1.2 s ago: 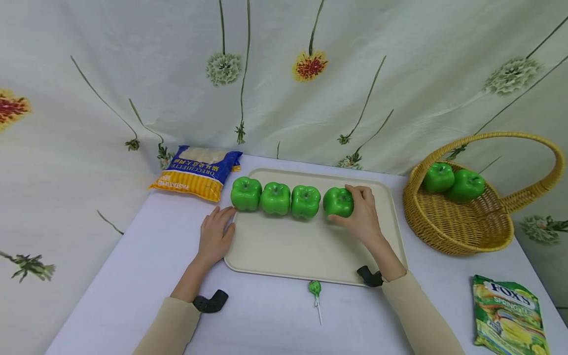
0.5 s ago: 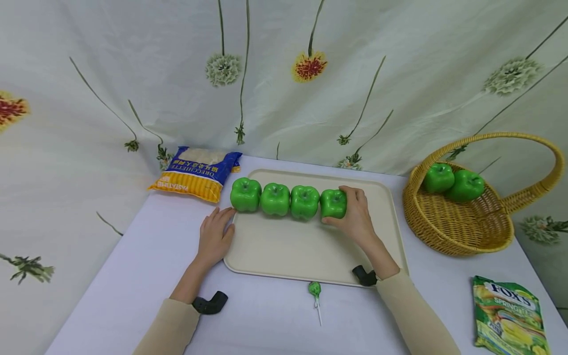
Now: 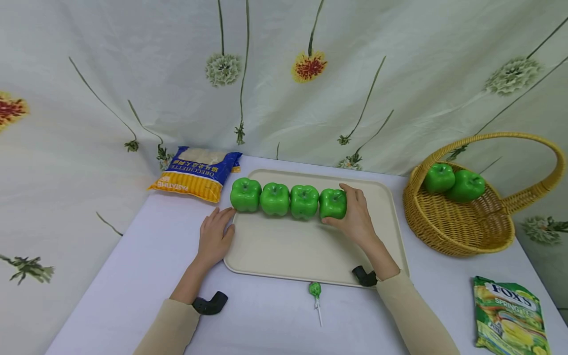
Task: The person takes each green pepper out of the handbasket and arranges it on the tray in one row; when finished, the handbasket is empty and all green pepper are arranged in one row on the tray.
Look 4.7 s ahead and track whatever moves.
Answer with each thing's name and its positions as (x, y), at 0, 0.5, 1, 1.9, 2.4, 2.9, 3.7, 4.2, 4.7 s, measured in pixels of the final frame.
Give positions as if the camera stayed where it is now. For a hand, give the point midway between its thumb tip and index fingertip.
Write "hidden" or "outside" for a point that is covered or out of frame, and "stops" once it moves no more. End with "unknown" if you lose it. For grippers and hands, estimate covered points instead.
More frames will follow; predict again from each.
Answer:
green bell pepper: (438, 177) (438, 177) (438, 177) (438, 177) (438, 177) (438, 177) (440, 177) (442, 177) (456, 177)
right hand: (321, 201) (333, 201) (406, 194) (448, 153) (439, 158) (434, 166) (428, 172) (431, 170) (449, 168)

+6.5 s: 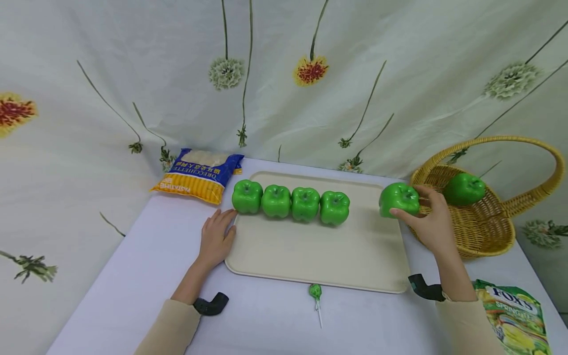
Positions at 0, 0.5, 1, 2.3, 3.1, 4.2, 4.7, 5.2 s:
green bell pepper: (399, 201) (370, 203) (366, 211) stops
right hand: (392, 197) (363, 200) (358, 206) (362, 206) (475, 171) (479, 164) (469, 173) (464, 179)

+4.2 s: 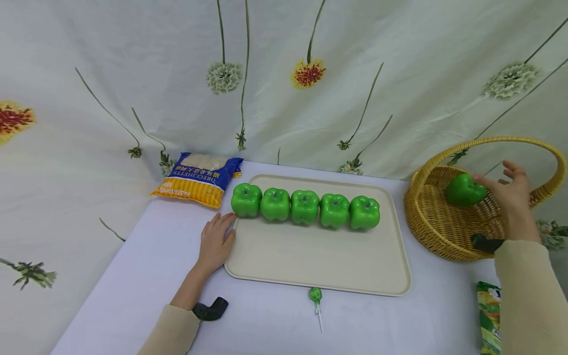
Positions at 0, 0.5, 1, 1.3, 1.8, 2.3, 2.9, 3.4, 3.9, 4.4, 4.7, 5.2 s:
green bell pepper: (466, 190) (466, 190) (465, 190) (465, 190) (464, 190) (474, 184) (482, 196) (467, 201) (418, 202) (401, 210) (399, 211) hidden
right hand: (479, 165) (470, 173) (464, 180) (463, 183) (463, 184) (474, 179) (480, 191) (462, 196) (414, 199) (394, 208) (393, 210) unknown

